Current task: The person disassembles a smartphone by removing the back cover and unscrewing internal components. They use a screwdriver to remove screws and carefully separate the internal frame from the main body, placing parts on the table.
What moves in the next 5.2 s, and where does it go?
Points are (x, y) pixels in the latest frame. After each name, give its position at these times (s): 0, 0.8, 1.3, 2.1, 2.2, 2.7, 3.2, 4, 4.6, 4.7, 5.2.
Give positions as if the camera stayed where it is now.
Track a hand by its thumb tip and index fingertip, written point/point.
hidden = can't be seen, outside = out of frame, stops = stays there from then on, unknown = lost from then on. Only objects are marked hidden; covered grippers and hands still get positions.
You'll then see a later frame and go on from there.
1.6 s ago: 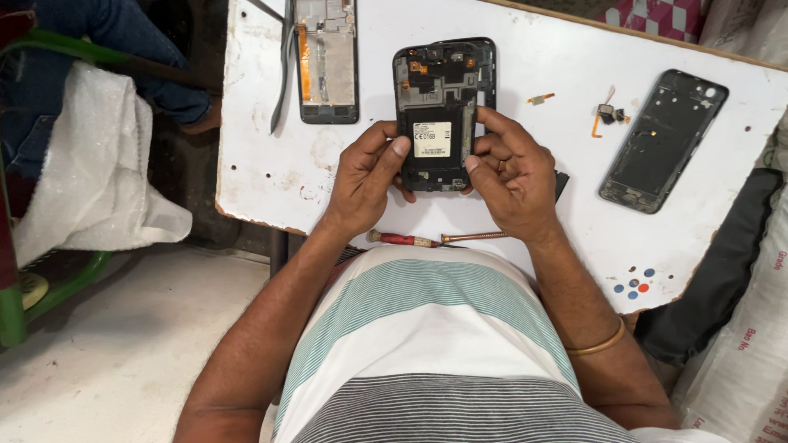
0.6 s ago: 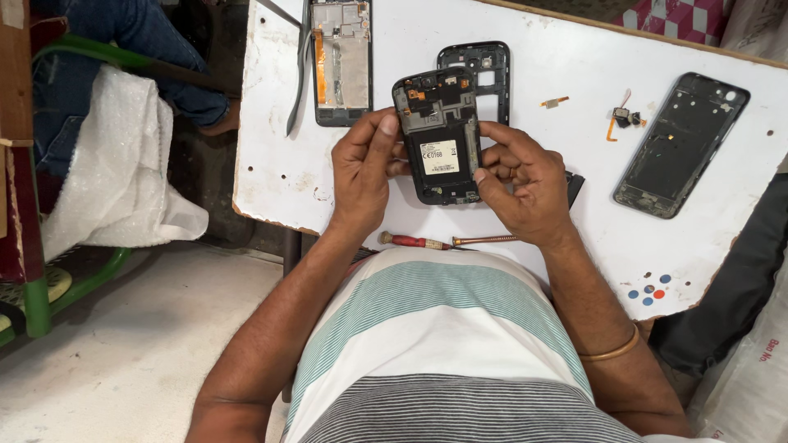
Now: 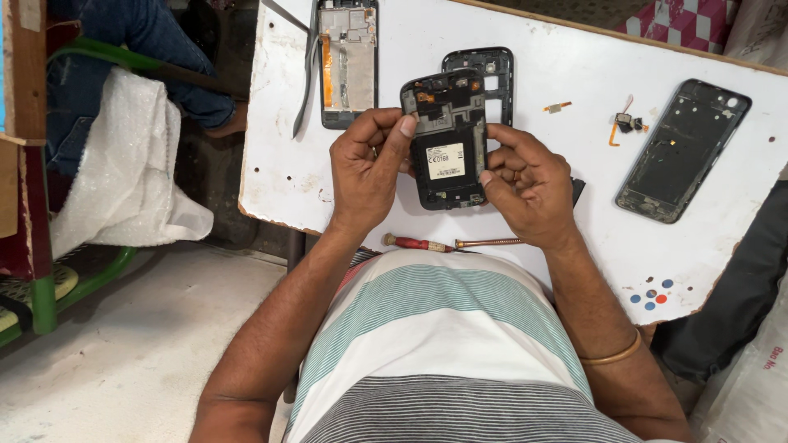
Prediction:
black phone body with white label: (446, 140) (444, 149) (438, 177) (440, 193) (443, 188) (338, 166) (366, 164) (373, 166) (374, 167) (373, 167) (395, 176)
black phone midframe with cutouts: (490, 106) (490, 106) (490, 106) (490, 106) (490, 106) (490, 106) (507, 102) (525, 103) (511, 123) stops
black phone battery: (575, 192) (575, 192) (575, 192) (575, 192) (575, 192) (575, 192) (575, 192) (575, 192) (575, 192) (575, 192) (582, 219)
left hand: (407, 125)/(417, 124) (408, 102)/(409, 109) (425, 121)/(419, 124) (443, 151)/(442, 143) (446, 170)/(446, 152) (333, 153)/(335, 139) (365, 156)/(366, 145) (373, 160)/(371, 147) (373, 162)/(372, 148) (374, 163)/(373, 149) (393, 172)/(394, 156)
right hand: (484, 175)/(487, 129) (484, 184)/(485, 137) (471, 206)/(471, 162) (466, 202)/(461, 167) (465, 194)/(460, 159) (489, 187)/(498, 153) (489, 187)/(495, 178) (491, 182)/(498, 170) (550, 155)/(586, 119) (577, 152)/(604, 123) (561, 231)/(594, 185)

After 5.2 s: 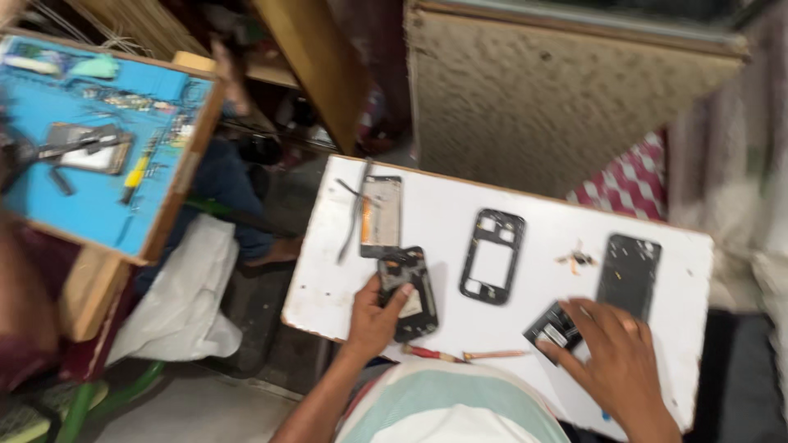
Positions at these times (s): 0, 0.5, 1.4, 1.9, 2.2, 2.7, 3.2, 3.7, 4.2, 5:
black phone body with white label: (408, 293) (415, 304) (414, 299) (419, 297) (422, 291) (442, 285) (444, 286) (439, 275) (436, 268) (456, 286)
black phone midframe with cutouts: (492, 256) (492, 256) (492, 256) (502, 275) (537, 280) (535, 239) stops
black phone battery: (555, 331) (566, 331) (596, 334) (598, 295) stops
copper-colored screwdriver: (495, 354) (495, 354) (495, 354) (495, 354) (495, 354) (495, 354) (489, 366) (495, 348) (486, 310) (506, 285)
left hand: (406, 289)/(407, 277) (415, 296)/(418, 284) (416, 294)/(416, 281) (418, 295)/(420, 279) (416, 287)/(419, 267) (437, 286)/(417, 234) (436, 286)/(419, 234) (432, 275)/(414, 227) (426, 264)/(409, 220) (436, 267)/(442, 240)
right hand: (547, 344)/(567, 306) (557, 338)/(559, 308) (555, 319)/(568, 299) (508, 325)/(517, 303) (550, 330)/(559, 306) (501, 358)/(504, 331) (483, 372)/(486, 354) (497, 347)/(498, 330) (490, 310)/(493, 276) (509, 291)/(527, 258)

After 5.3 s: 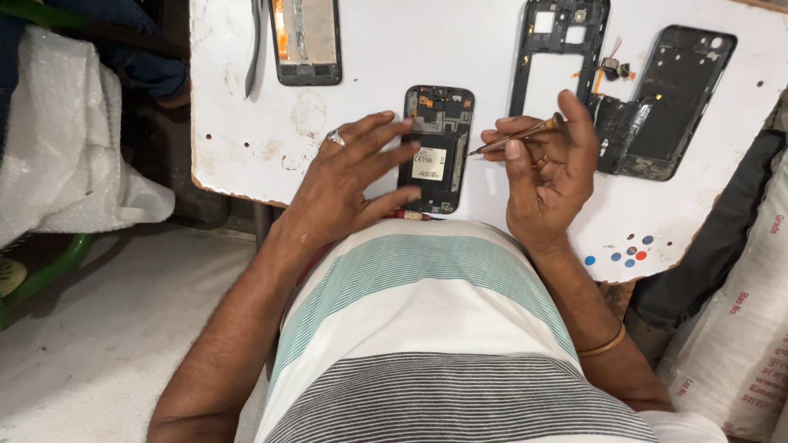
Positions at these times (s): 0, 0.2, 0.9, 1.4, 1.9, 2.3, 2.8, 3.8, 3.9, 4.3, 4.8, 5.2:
black phone body with white label: (436, 149) (433, 150) (430, 128) stops
copper-colored screwdriver: (517, 135) (518, 137) (519, 142) (506, 105) (495, 104) (487, 116) (488, 123) (478, 139) (478, 142) (480, 140) (483, 139) (492, 137)
left hand: (414, 202)/(415, 153) (410, 217)/(413, 168) (409, 202)/(405, 176) (411, 212)/(404, 179) (413, 212)/(403, 180) (412, 211)/(402, 181) (415, 213)/(397, 186) (419, 208)/(409, 176) (425, 212)/(415, 180) (436, 199)/(430, 189) (433, 197)/(426, 195) (436, 198)/(425, 197)
right hand: (516, 144)/(561, 102) (518, 144)/(567, 106) (516, 149)/(560, 122) (497, 116)/(535, 83) (490, 112)/(525, 84) (466, 116)/(505, 93) (474, 130)/(512, 111) (459, 156)/(500, 99) (470, 154)/(513, 98) (474, 151)/(516, 103) (477, 147)/(521, 101) (486, 143)/(537, 101)

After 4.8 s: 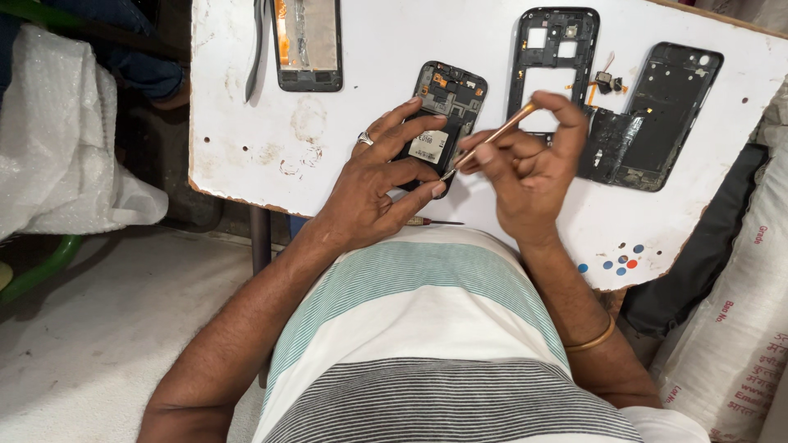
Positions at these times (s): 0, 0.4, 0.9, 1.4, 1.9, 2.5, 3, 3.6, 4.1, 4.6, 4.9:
black phone body with white label: (438, 128) (441, 128) (438, 133) (446, 161) (436, 177) (436, 177) (444, 176) (433, 165) (438, 163) (423, 157) (427, 150)
copper-colored screwdriver: (491, 139) (501, 137) (483, 147) (483, 174) (506, 163) (524, 144) (507, 170) (505, 172) (507, 168) (518, 143) (519, 136)
left hand: (441, 195)/(433, 194) (444, 197)/(433, 196) (438, 201)/(429, 197) (446, 225)/(442, 215) (470, 294)/(472, 239) outside/(779, 395) (455, 213)/(439, 133) (429, 211)/(435, 113) (431, 211)/(424, 100) (422, 147)/(418, 113) (414, 144)/(417, 107)
right hand: (486, 147)/(532, 102) (495, 143)/(547, 102) (479, 158)/(526, 108) (473, 196)/(514, 139) (485, 194)/(539, 130) (476, 191)/(541, 129) (484, 195)/(550, 139) (479, 196)/(542, 142) (480, 192)/(544, 138) (484, 166)/(563, 115) (489, 155)/(569, 107)

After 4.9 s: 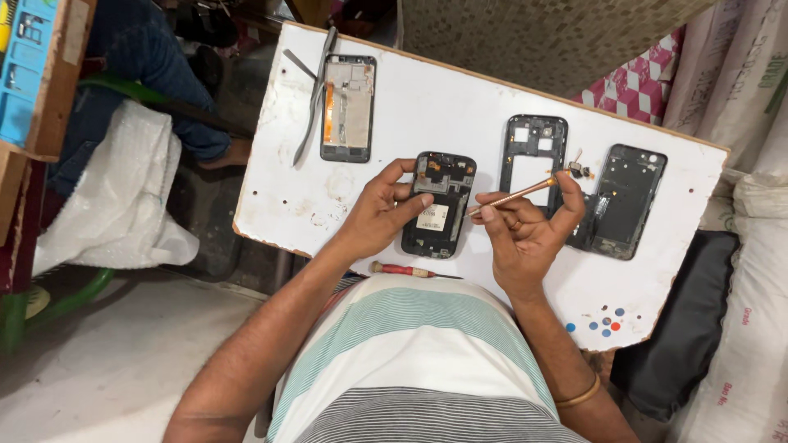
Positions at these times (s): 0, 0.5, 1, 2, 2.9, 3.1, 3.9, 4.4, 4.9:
black phone body with white label: (438, 204) (436, 214) stops
copper-colored screwdriver: (513, 196) (511, 192) (499, 165) (499, 165) (495, 168) (494, 169) (485, 172) (491, 167) (495, 167)
right hand: (489, 209)/(552, 174) (490, 205)/(558, 165) (476, 176)/(536, 143) (477, 174)/(536, 141) (475, 176)/(530, 149) (475, 177)/(528, 149) (467, 179)/(508, 157) (470, 177)/(521, 147) (470, 178)/(527, 147)

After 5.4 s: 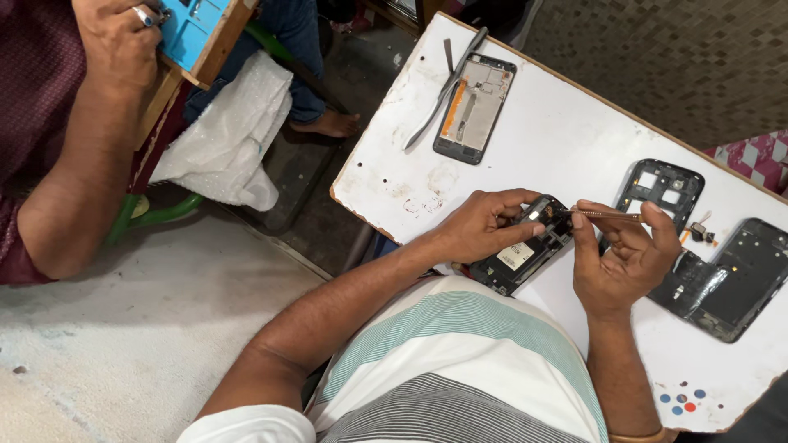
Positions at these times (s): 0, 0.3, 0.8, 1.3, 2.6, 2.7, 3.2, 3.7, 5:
right hand: (581, 215)/(642, 206) (579, 214)/(650, 209) (578, 218)/(636, 209) (580, 218)/(647, 205) (574, 215)/(646, 202) (578, 213)/(652, 205) (568, 219)/(624, 206) (574, 215)/(643, 200) (580, 210)/(662, 192)

